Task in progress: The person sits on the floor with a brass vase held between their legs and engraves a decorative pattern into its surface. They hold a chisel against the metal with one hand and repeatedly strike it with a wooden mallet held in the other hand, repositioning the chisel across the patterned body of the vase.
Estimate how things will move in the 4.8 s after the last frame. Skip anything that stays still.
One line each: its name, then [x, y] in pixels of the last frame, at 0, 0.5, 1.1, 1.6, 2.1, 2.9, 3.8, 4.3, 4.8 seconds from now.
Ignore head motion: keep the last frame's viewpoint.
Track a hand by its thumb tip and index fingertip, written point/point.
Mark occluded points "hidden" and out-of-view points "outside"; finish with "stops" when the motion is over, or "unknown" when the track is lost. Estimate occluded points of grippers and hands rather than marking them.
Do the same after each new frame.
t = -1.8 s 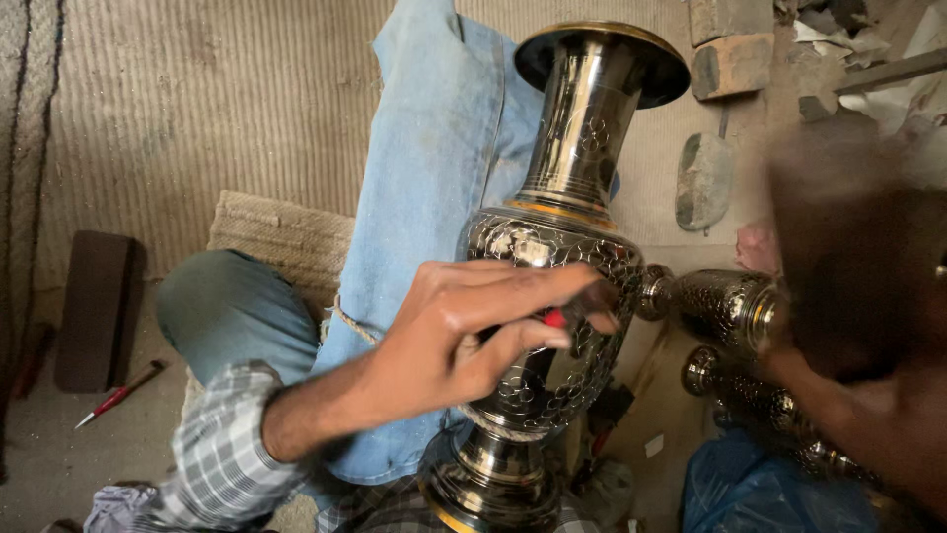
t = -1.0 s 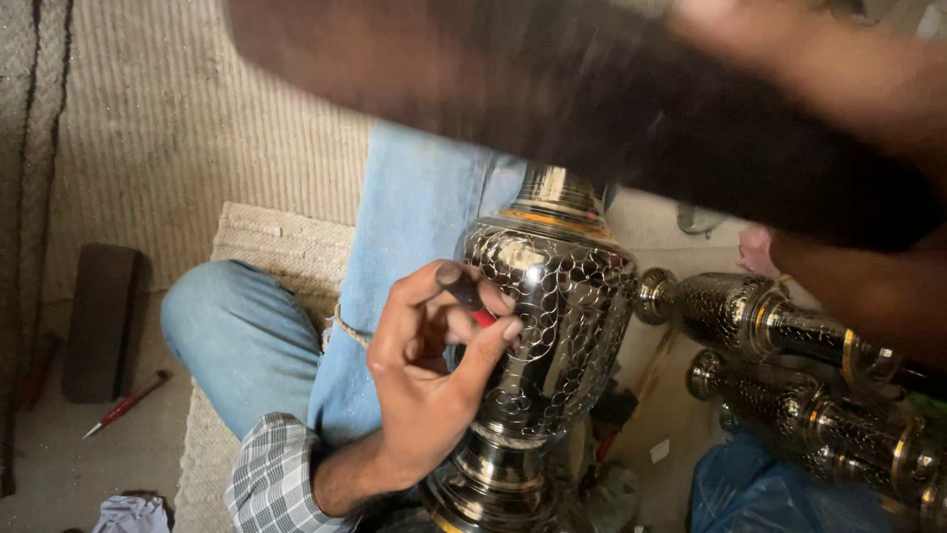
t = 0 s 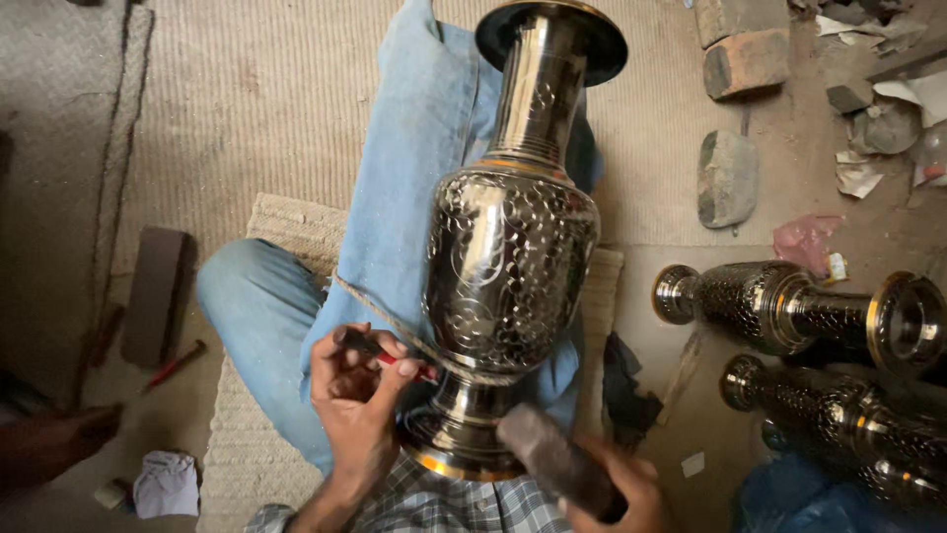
red-banded metal chisel: [385, 357] [414, 384] [441, 388] [415, 387] [421, 394] [356, 344] [501, 245] [507, 251] [540, 253]
dark wooden mallet: [559, 462] [502, 486] [510, 509] [537, 500] [585, 449] [651, 376] [726, 246] [792, 113] [637, 188]
left hand: [407, 362]/[365, 325] [438, 401]/[402, 357] [462, 403]/[442, 360] [443, 408]/[415, 366] [447, 419]/[425, 374] [387, 366]/[358, 326] [521, 267]/[491, 210] [525, 274]/[495, 220] [537, 275]/[533, 219]
right hand: [574, 496]/[575, 441] [542, 518]/[521, 459] [557, 529]/[515, 481] [570, 521]/[527, 478] [551, 522]/[513, 497] [599, 388]/[607, 378] [653, 324]/[674, 309] [712, 262]/[737, 204] [722, 281]/[681, 180]

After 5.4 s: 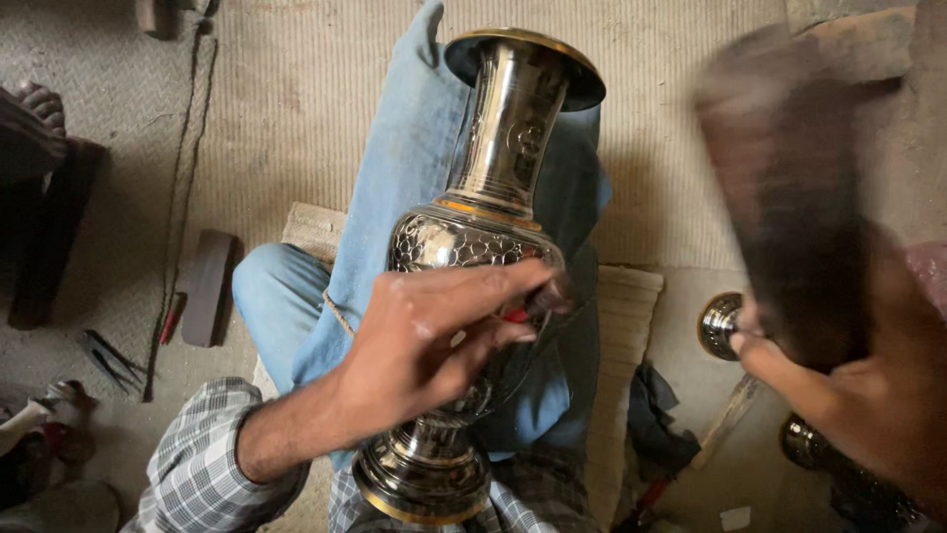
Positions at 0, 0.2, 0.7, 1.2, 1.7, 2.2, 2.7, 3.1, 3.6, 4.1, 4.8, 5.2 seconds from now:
red-banded metal chisel: [527, 309] [530, 303] [569, 382] [561, 390] [539, 322] [489, 299] [450, 284] [456, 300] [517, 295] [545, 319] [562, 377] [558, 349]
dark wooden mallet: [792, 207] [683, 292] [690, 419] [728, 487] [789, 336] [651, 257] [611, 197] [587, 250] [708, 237] [679, 329] [772, 502] [756, 420]
left hand: [515, 332]/[545, 267] [525, 321]/[561, 280] [543, 401]/[639, 411] [539, 400]/[622, 426] [486, 329]/[578, 287] [490, 313]/[498, 245] [473, 303]/[434, 243] [476, 303]/[448, 260] [510, 323]/[526, 255] [490, 327]/[579, 285] [537, 388]/[629, 407] [503, 346]/[619, 344]
right hand: [733, 351]/[755, 277] [699, 371]/[721, 296] [627, 431]/[678, 416] [632, 443]/[667, 452] [703, 391]/[775, 343] [731, 351]/[728, 231] [728, 281]/[687, 165] [735, 292]/[683, 204] [747, 347]/[743, 249] [704, 392]/[732, 337] [673, 438]/[704, 440] [678, 419]/[704, 407]

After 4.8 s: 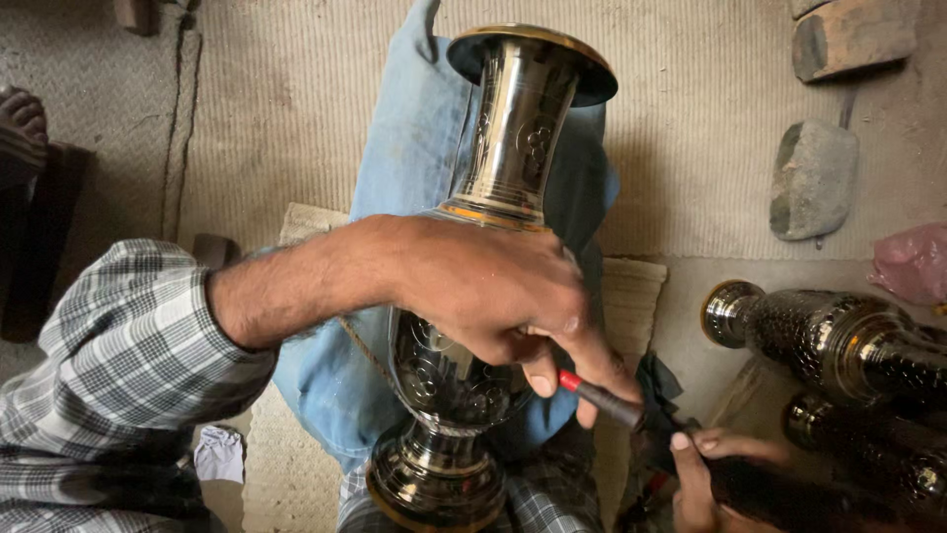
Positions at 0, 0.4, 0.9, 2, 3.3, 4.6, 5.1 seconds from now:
red-banded metal chisel: [580, 386] [576, 359] [492, 268] [565, 292] [583, 351] [520, 257] [480, 271]
dark wooden mallet: [784, 495] [767, 414] [705, 251] [716, 285] [695, 382] [701, 315] [794, 181]
left hand: [554, 398]/[650, 416] [518, 355]/[640, 354] [516, 287]/[496, 216] [524, 307]/[599, 251] [559, 354]/[651, 354] [536, 284]/[543, 200] [503, 300]/[467, 235]
right hand: [683, 432]/[715, 435] [688, 414]/[714, 401] [716, 339]/[759, 250] [751, 359]/[769, 279] [664, 414]/[723, 391] [677, 365]/[746, 314] [739, 305]/[754, 272]

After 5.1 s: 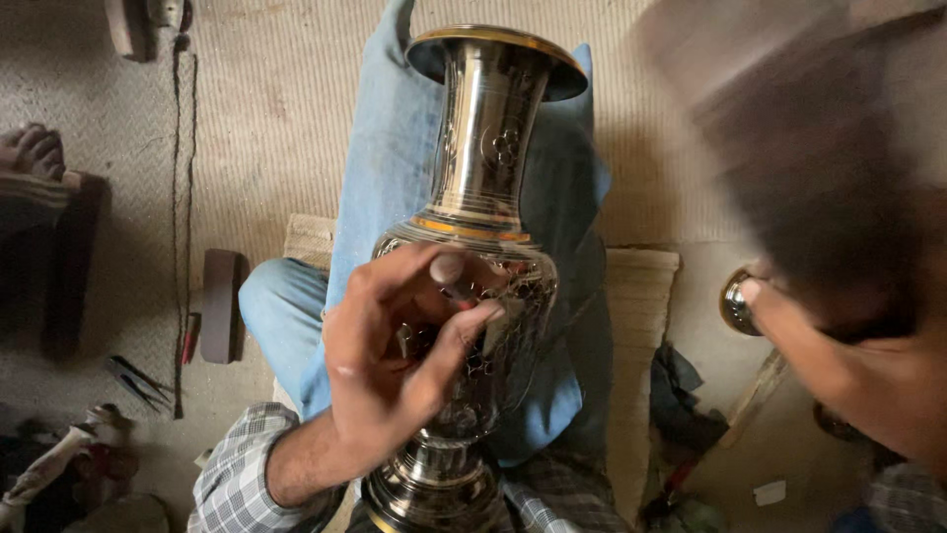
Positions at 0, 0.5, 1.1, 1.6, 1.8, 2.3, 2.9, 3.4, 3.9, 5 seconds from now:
red-banded metal chisel: [451, 284] [528, 295] [585, 349] [578, 372] [546, 288] [518, 289] [465, 295] [558, 303] [590, 348] [474, 264]
dark wooden mallet: [799, 163] [708, 253] [762, 374] [768, 443] [745, 346] [804, 245] [832, 144] [695, 289] [692, 360] [686, 261]
left hand: [480, 312]/[433, 249] [515, 315]/[543, 255] [526, 348]/[633, 337] [530, 377]/[634, 384] [506, 302]/[585, 250] [505, 318]/[533, 250] [482, 319]/[442, 262] [513, 301]/[584, 278] [563, 366]/[642, 349] [495, 292]/[481, 232]
right hand: [745, 298]/[759, 264] [772, 326]/[770, 224] [667, 393]/[751, 360] [656, 401]/[698, 378] [663, 387]/[724, 352] [757, 348]/[768, 291] [783, 302]/[763, 205] [765, 365]/[780, 273] [679, 400]/[722, 365] [741, 347]/[778, 228]

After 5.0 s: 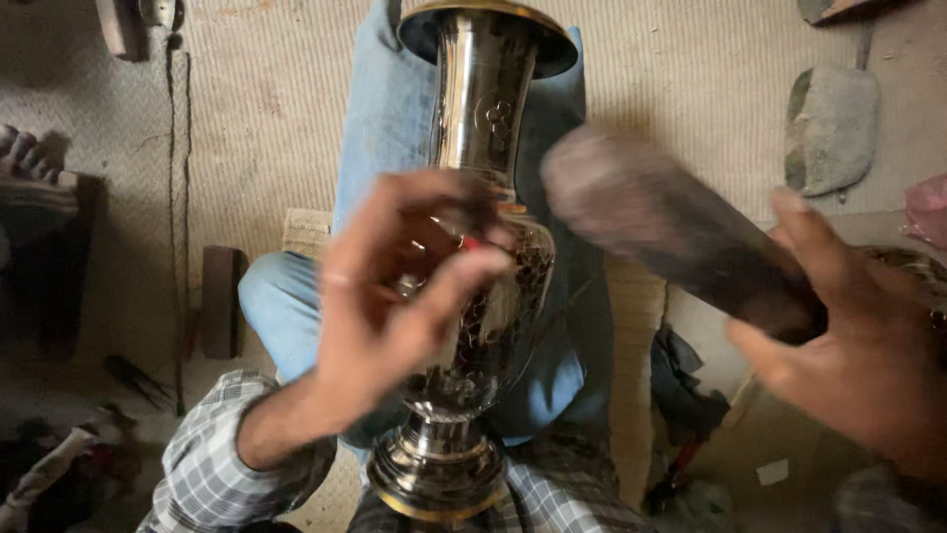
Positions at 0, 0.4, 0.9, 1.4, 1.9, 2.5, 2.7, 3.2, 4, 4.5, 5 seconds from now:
red-banded metal chisel: [471, 234] [488, 292] [550, 336] [556, 344] [555, 404] [564, 395] [562, 388] [552, 353] [425, 311] [426, 299] [556, 363]
dark wooden mallet: [681, 234] [745, 446] [806, 426] [692, 368] [753, 486] [798, 518] [790, 484] [705, 370] [723, 134] [624, 243] [809, 416]
left hand: [493, 262]/[476, 201] [490, 321]/[509, 237] [529, 346]/[598, 313] [534, 364]/[593, 329] [524, 404]/[610, 430] [537, 404]/[631, 423] [533, 395]/[630, 405] [504, 333]/[601, 329] [448, 324]/[414, 271] [446, 307]/[400, 241] [516, 372]/[606, 357]
right hand: [738, 318]/[770, 194] [555, 383]/[683, 356] [667, 428]/[757, 412] [681, 423]/[720, 407] [643, 429]/[684, 422] [677, 432]/[715, 442] [665, 427]/[699, 435] [680, 407]/[753, 363] [696, 287]/[634, 145] [746, 329]/[672, 214] [691, 421]/[766, 406]

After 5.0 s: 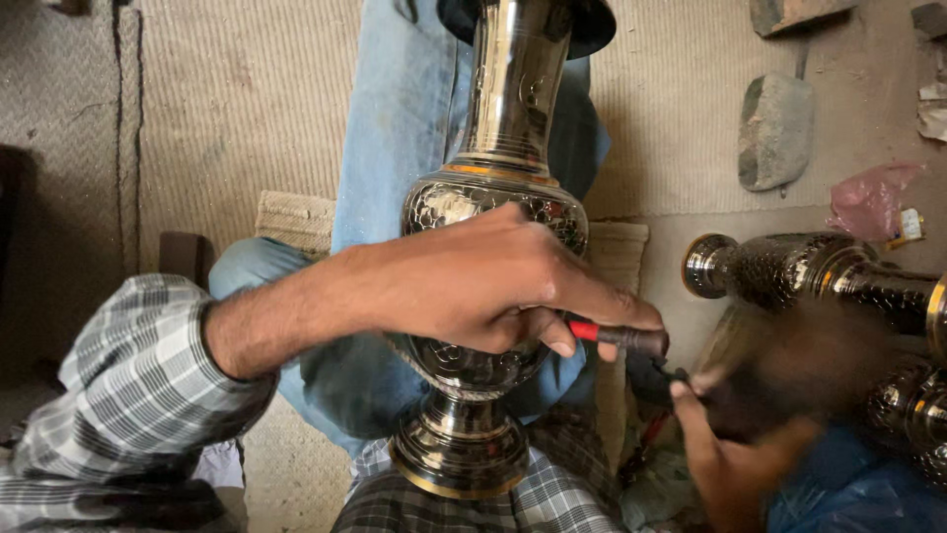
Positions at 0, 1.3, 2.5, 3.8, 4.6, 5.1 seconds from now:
red-banded metal chisel: [599, 333] [593, 378] [495, 265] [549, 257] [456, 271] [444, 260]
dark wooden mallet: [792, 378] [749, 475] [698, 169] [722, 202] [588, 194] [656, 26]
left hand: [556, 345]/[652, 324] [550, 379]/[649, 419] [497, 281]/[496, 226] [531, 277]/[590, 199] [490, 287]/[442, 256] [492, 272]/[426, 244]
right hand: [687, 390]/[754, 371] [643, 430]/[643, 426] [765, 263]/[700, 157] [765, 278]/[765, 216] [749, 215]/[609, 152] [752, 182]/[692, 12]

